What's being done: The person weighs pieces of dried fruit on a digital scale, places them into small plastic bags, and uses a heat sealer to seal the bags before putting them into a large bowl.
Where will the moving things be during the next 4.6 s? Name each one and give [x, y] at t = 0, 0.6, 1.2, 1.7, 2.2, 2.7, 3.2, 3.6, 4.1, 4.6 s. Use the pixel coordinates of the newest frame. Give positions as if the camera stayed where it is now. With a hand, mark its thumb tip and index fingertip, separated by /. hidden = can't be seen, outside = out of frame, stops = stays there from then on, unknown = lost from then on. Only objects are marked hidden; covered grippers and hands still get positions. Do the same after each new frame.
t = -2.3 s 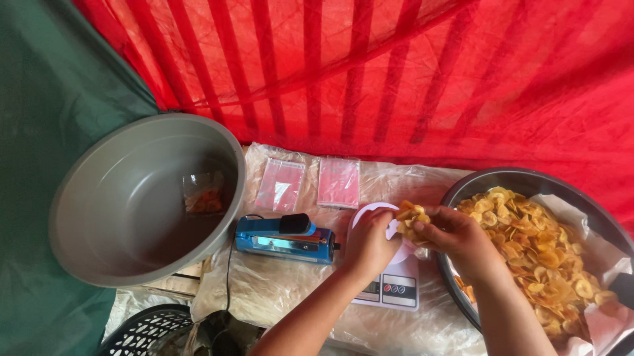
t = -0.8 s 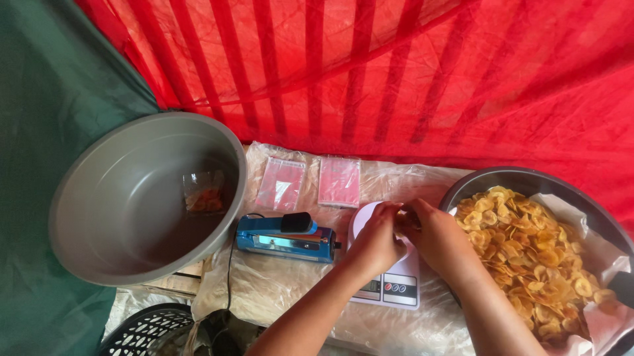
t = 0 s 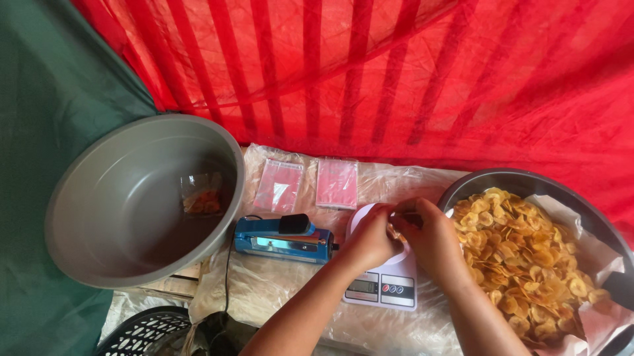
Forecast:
small clear plastic bag: [396, 234] [398, 234] [405, 231] [398, 227] [408, 237] [406, 238] [401, 228] [398, 228] [381, 231] [379, 232]
pinch of dried banana chips: hidden hidden hidden hidden [493, 234] [407, 224] hidden hidden hidden hidden
left hand: [402, 241]/[403, 217] [402, 238]/[395, 204] [397, 237]/[397, 204] [391, 215]/[389, 211] [398, 231]/[405, 220] [398, 236]/[407, 216] [393, 224]/[400, 206] [383, 219]/[386, 210] [374, 255]/[384, 246] [356, 268]/[365, 258]
right hand: [396, 219]/[399, 209] [407, 232]/[398, 219] [432, 238]/[428, 227] [507, 267]/[509, 249] [487, 244]/[486, 233] [420, 235]/[424, 219] [426, 239]/[418, 228] [427, 234]/[420, 220] [422, 272]/[409, 251] [529, 293]/[530, 273]

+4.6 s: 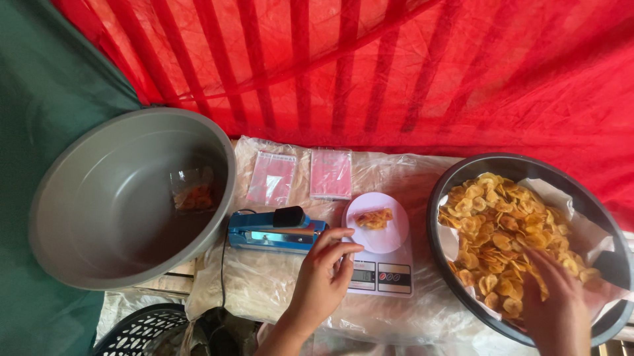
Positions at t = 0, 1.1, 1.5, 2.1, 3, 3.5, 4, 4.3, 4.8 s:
small clear plastic bag: [373, 222] [386, 228] [389, 228] [390, 228] [390, 223] [393, 230] [388, 233] [393, 236] [384, 234]
dried banana chip: hidden [469, 238] [407, 214] [401, 210] hidden hidden hidden hidden hidden
dried banana chip: hidden hidden hidden hidden hidden hidden [471, 251] [399, 234] [388, 230]
left hand: [351, 259]/[360, 249] [377, 228]/[386, 218] [382, 214]/[385, 206] [375, 229]/[387, 225] [376, 222]/[382, 216] [389, 219]/[386, 217] [378, 228]/[383, 224] [384, 228]/[392, 220] [377, 223]/[383, 214]
right hand: [523, 275]/[523, 255] [469, 247]/[471, 239] [408, 223]/[406, 218] [403, 216]/[407, 213] [495, 242]/[496, 233] [497, 260]/[505, 252] [489, 259]/[489, 248] [415, 246]/[414, 236] [398, 238]/[393, 225]

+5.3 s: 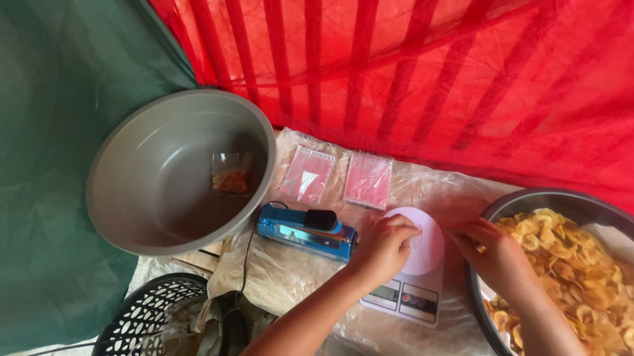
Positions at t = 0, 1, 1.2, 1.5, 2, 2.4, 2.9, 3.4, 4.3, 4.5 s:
small clear plastic bag: [412, 242] [396, 247] stops
small dried banana chip: hidden hidden hidden hidden hidden hidden hidden hidden [422, 325] [399, 275]
left hand: [406, 239]/[418, 233] [368, 270]/[378, 264] [360, 268]/[366, 256] [357, 277]/[376, 260] [355, 281]/[372, 271] [355, 283]/[371, 273] [349, 288]/[365, 278] [351, 283]/[367, 275] [348, 290]/[364, 279] [348, 293]/[363, 282]
right hand: [458, 241]/[452, 228] [473, 268]/[472, 251] [532, 278]/[541, 253] [533, 291]/[532, 276] [502, 281]/[507, 274] [473, 306]/[472, 291] [417, 291]/[424, 288] [529, 325]/[538, 326] [435, 323]/[442, 314] [398, 289]/[411, 287]

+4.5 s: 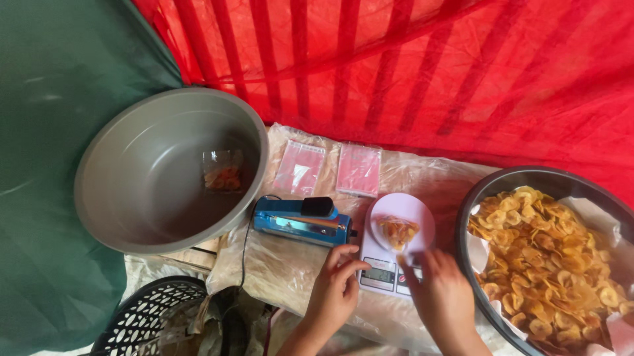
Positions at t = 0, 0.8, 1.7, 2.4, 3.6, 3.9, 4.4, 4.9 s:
small clear plastic bag: [398, 234] [398, 234] [403, 230] [426, 249] [407, 225] [407, 225] [411, 245] [404, 286]
left hand: [351, 278]/[365, 268] [356, 263]/[364, 248] [399, 261]/[400, 257] [403, 254]/[401, 252] [383, 267]/[386, 255] [376, 266]/[382, 253] [396, 253]/[392, 242] [398, 276]/[396, 263]
right hand: [399, 273]/[412, 270] [477, 326]/[466, 304] [430, 280]/[414, 248] [453, 270]/[454, 262] [519, 313]/[513, 295] [531, 304]/[542, 273] [427, 260]/[434, 250] [424, 295]/[426, 282]

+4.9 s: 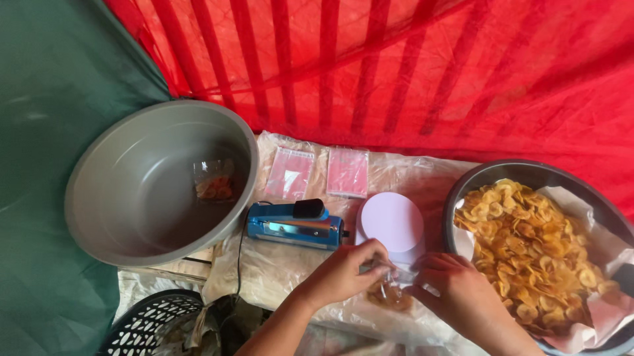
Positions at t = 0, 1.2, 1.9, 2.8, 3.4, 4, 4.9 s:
small clear plastic bag: [393, 287] [397, 235] [397, 228] [396, 227] [404, 241] [412, 245] [415, 248]
left hand: [387, 278]/[384, 265] [382, 218]/[387, 220] [374, 203]/[384, 207] [370, 202]/[381, 205] [388, 214]/[396, 216] [401, 228]/[406, 229] [396, 226]/[400, 228]
right hand: [412, 295]/[414, 283] [422, 226]/[411, 226] [441, 222]/[428, 216] [421, 245]/[418, 242] [433, 239]/[423, 236] [448, 238]/[435, 229] [439, 267]/[438, 264]

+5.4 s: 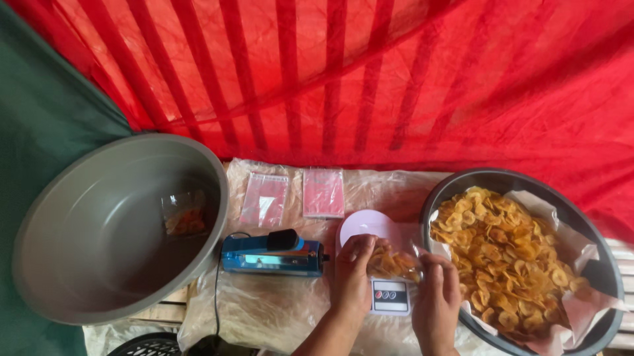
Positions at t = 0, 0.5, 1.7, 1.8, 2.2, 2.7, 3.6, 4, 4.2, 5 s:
small clear plastic bag: [394, 257] [387, 254] [399, 264] [403, 268] [397, 267] [371, 275] [370, 286] [375, 279] [373, 284] [354, 280]
left hand: [372, 243]/[377, 244] [364, 236]/[369, 238] [386, 248]/[382, 227] [392, 254]/[389, 237] [381, 255]/[386, 250] [344, 258]/[356, 253] [364, 266]/[372, 270] [368, 267]/[374, 263] [372, 273]/[376, 265] [334, 259]/[345, 260]
right hand: [429, 268]/[422, 264] [421, 260]/[417, 247] [421, 256]/[411, 252] [421, 258]/[412, 254] [421, 257]/[410, 253] [391, 258]/[383, 257] [401, 243]/[402, 241] [381, 275]/[386, 261] [374, 276]/[374, 268] [377, 268]/[372, 255]

